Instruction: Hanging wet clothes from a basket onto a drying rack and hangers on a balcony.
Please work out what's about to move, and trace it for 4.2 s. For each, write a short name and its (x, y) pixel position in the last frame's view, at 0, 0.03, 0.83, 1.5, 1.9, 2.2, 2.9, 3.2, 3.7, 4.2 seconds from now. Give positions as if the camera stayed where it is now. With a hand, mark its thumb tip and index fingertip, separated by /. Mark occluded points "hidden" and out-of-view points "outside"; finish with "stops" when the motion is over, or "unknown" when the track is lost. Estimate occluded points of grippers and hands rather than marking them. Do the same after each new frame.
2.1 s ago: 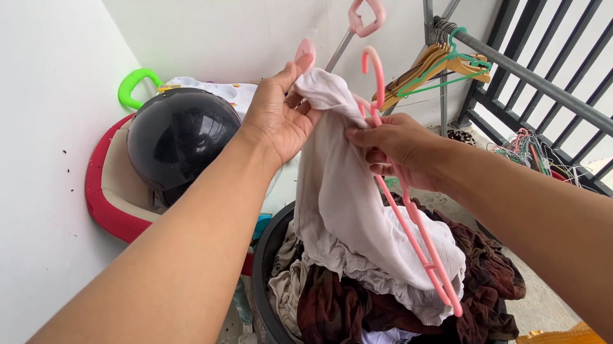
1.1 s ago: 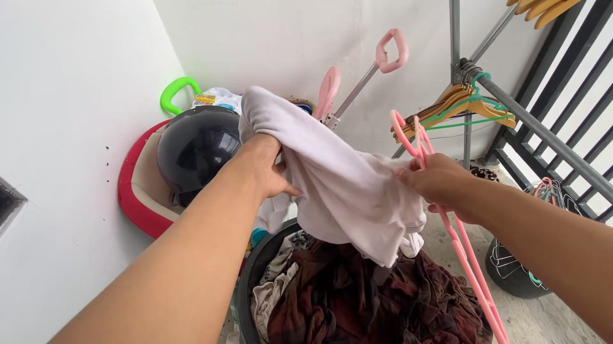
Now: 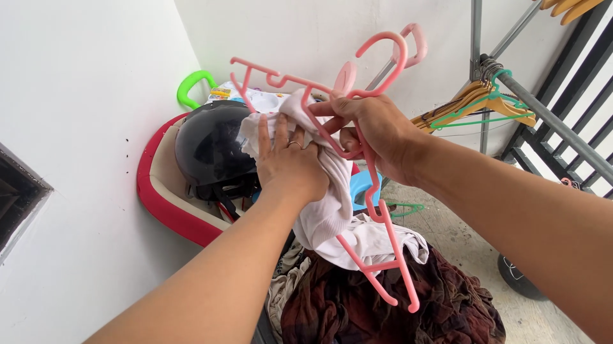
pink plastic hanger: (335, 143) (334, 142) (377, 117) (369, 127) (368, 125) (367, 150) (385, 133) (404, 137) (357, 115) (354, 129)
pale pinkish-white ribbed tank top: (328, 201) (326, 201) (320, 174) (326, 198) (332, 197) (332, 196) (322, 199) (332, 193) (322, 196) (323, 218)
left hand: (316, 166)/(315, 134) (316, 168)/(312, 141) (292, 160)/(289, 151) (308, 126)/(296, 122) (302, 138)/(292, 141) (294, 89)/(288, 99) (309, 162)/(294, 171) (277, 178)/(269, 160) (330, 117)/(326, 119) (341, 148)/(310, 99)
right hand: (339, 89)/(314, 111) (335, 93)/(310, 112) (399, 74)/(367, 91) (384, 86)/(359, 107) (378, 95)/(363, 118) (368, 127)/(353, 148) (401, 112)/(386, 131) (420, 110)/(406, 130) (355, 84)/(352, 110) (358, 97)/(353, 131)

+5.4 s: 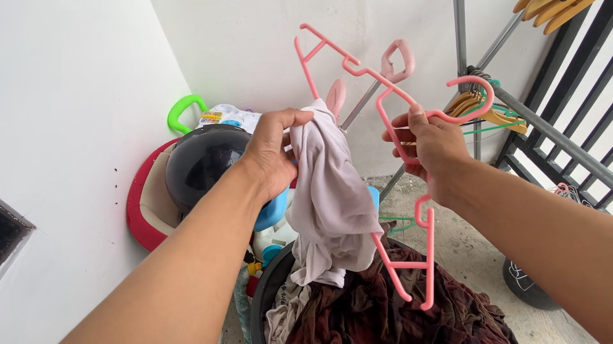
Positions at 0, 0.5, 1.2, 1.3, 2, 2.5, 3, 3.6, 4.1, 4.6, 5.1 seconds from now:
pink plastic hanger: (393, 139) (385, 141) (376, 133) (369, 133) (324, 93) (313, 71) (321, 102) (323, 77) (317, 93) (232, 111) (316, 117)
pale pinkish-white ribbed tank top: (330, 196) (349, 213) (340, 227) (338, 228) (320, 197) (316, 180) (324, 205) (329, 197) (317, 212) (261, 241) (314, 241)
left hand: (305, 113)/(309, 114) (312, 110)/(312, 111) (297, 128)/(279, 141) (292, 131)/(274, 149) (240, 128)/(234, 143) (221, 104)/(215, 120) (221, 118)/(202, 134) (206, 88)/(188, 113) (195, 97)/(168, 119) (76, 138)/(52, 158) (179, 190)/(152, 155)
right hand: (413, 107)/(394, 128) (396, 112)/(388, 148) (386, 110)/(399, 132) (378, 114)/(395, 132) (391, 185)/(389, 187) (406, 135)/(410, 144) (417, 144)/(421, 151) (450, 144)/(458, 132) (431, 156)/(434, 157) (368, 168)/(367, 157) (437, 182)/(434, 171)

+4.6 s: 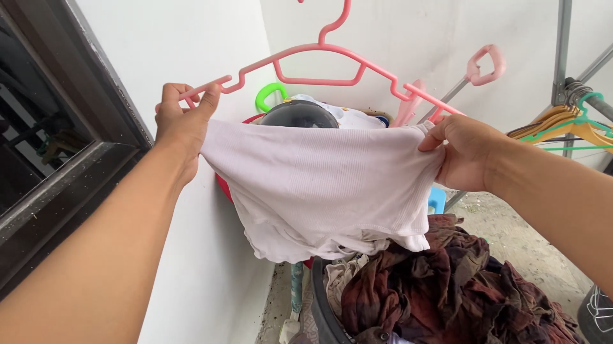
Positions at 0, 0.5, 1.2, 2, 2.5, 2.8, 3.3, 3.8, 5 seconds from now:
pink plastic hanger: (319, 78) (381, 94) (406, 97) (401, 113) (491, 102) (557, 86) outside outside outside
pale pinkish-white ribbed tank top: (321, 186) (363, 200) (386, 197) (379, 214) (457, 214) (479, 198) outside outside outside
left hand: (214, 83)/(194, 98) (263, 141)/(251, 110) (295, 122)/(298, 132) (295, 120)/(299, 121) (418, 154)/(396, 141) (464, 159)/(451, 144) (528, 164)/(519, 153) (605, 160)/(603, 151) outside
right hand: (421, 142)/(420, 134) (485, 166)/(483, 158) (518, 140)/(524, 153) (506, 179)/(495, 189) (570, 138)/(548, 151) outside/(595, 140) outside outside outside

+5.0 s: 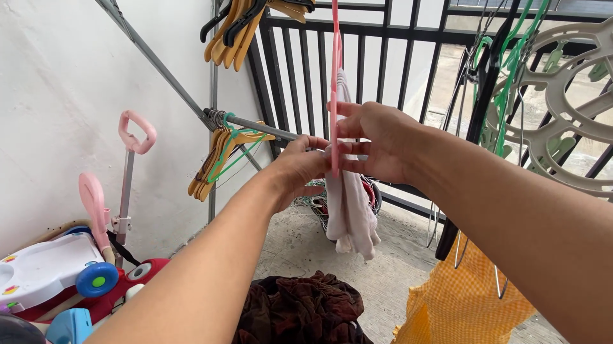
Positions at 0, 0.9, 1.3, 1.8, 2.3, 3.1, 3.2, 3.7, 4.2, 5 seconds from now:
pink plastic hanger: (335, 86) (333, 54) (343, 52) (322, 47) (322, 49) (318, 53) (318, 54) (324, 45) stops
pale pinkish-white ribbed tank top: (350, 186) (314, 154) (333, 165) (302, 150) (323, 152) (317, 154) (317, 159) (321, 146) (333, 145) (333, 145)
left hand: (347, 158)/(335, 147) (271, 126)/(269, 130) (274, 120)/(277, 128) (240, 104)/(255, 98) (229, 108)/(241, 105) (231, 104)/(222, 107) (231, 108)/(223, 112) (240, 129)/(233, 129) (244, 132)/(236, 135) (260, 186)/(256, 197)
right hand: (336, 117)/(327, 114) (327, 136)/(320, 132) (340, 105)/(340, 122) (340, 93)/(335, 100) (373, 107)/(367, 111) (398, 101)/(396, 106) (400, 101)/(398, 105) (380, 107)/(394, 93) (371, 104)/(390, 92) (347, 182)/(344, 181)

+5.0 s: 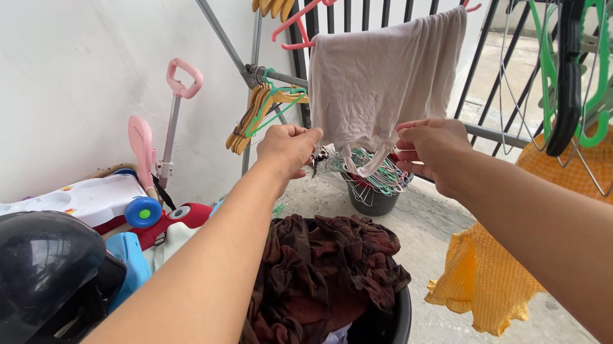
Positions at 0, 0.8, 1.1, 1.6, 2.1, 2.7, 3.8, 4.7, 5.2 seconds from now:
dark brown and maroon garment: (321, 272) (321, 272) (321, 272) (331, 252) (336, 243) (338, 248) (366, 276) stops
beige tank top with green label: hidden hidden outside outside outside (234, 326) outside hidden hidden
left hand: (321, 133)/(314, 145) (331, 200)/(333, 204) (282, 253)/(293, 240) (241, 296)/(254, 285) (264, 334)/(253, 331) (232, 225)/(233, 220) (222, 220)/(224, 212) (456, 133)/(454, 105) (476, 137)/(462, 130)
right hand: (403, 135)/(399, 135) (395, 219)/(395, 208) (366, 249)/(364, 234) (285, 329)/(287, 294) (341, 272)/(330, 251) (290, 325)/(274, 263) (337, 209)/(340, 212) (469, 115)/(471, 116) (466, 132)/(473, 89)

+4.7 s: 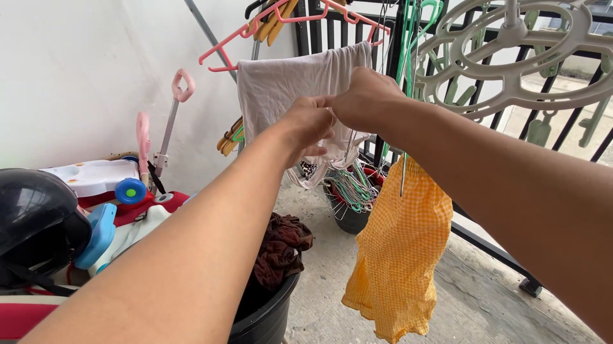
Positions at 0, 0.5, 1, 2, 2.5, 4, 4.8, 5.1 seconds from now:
beige tank top with green label: hidden hidden hidden (215, 291) (220, 271) (202, 219) (212, 217) (221, 228)
thin silver wire hanger: (369, 96) (368, 97) (352, 93) (258, 178) (267, 185) (292, 219) (287, 216) (307, 222)
left hand: (334, 119)/(345, 100) (353, 125)/(353, 122) (355, 116)/(354, 119) (242, 252)/(241, 252) (212, 235)/(204, 237) (166, 186)/(174, 168) (164, 187)/(193, 196) (155, 198)/(157, 206)
right hand: (339, 105)/(353, 109) (343, 120)/(360, 89) (356, 93)/(349, 75) (235, 157)/(261, 131) (258, 164)/(260, 160) (261, 184)/(261, 173) (272, 167)/(281, 150) (287, 171)/(293, 165)

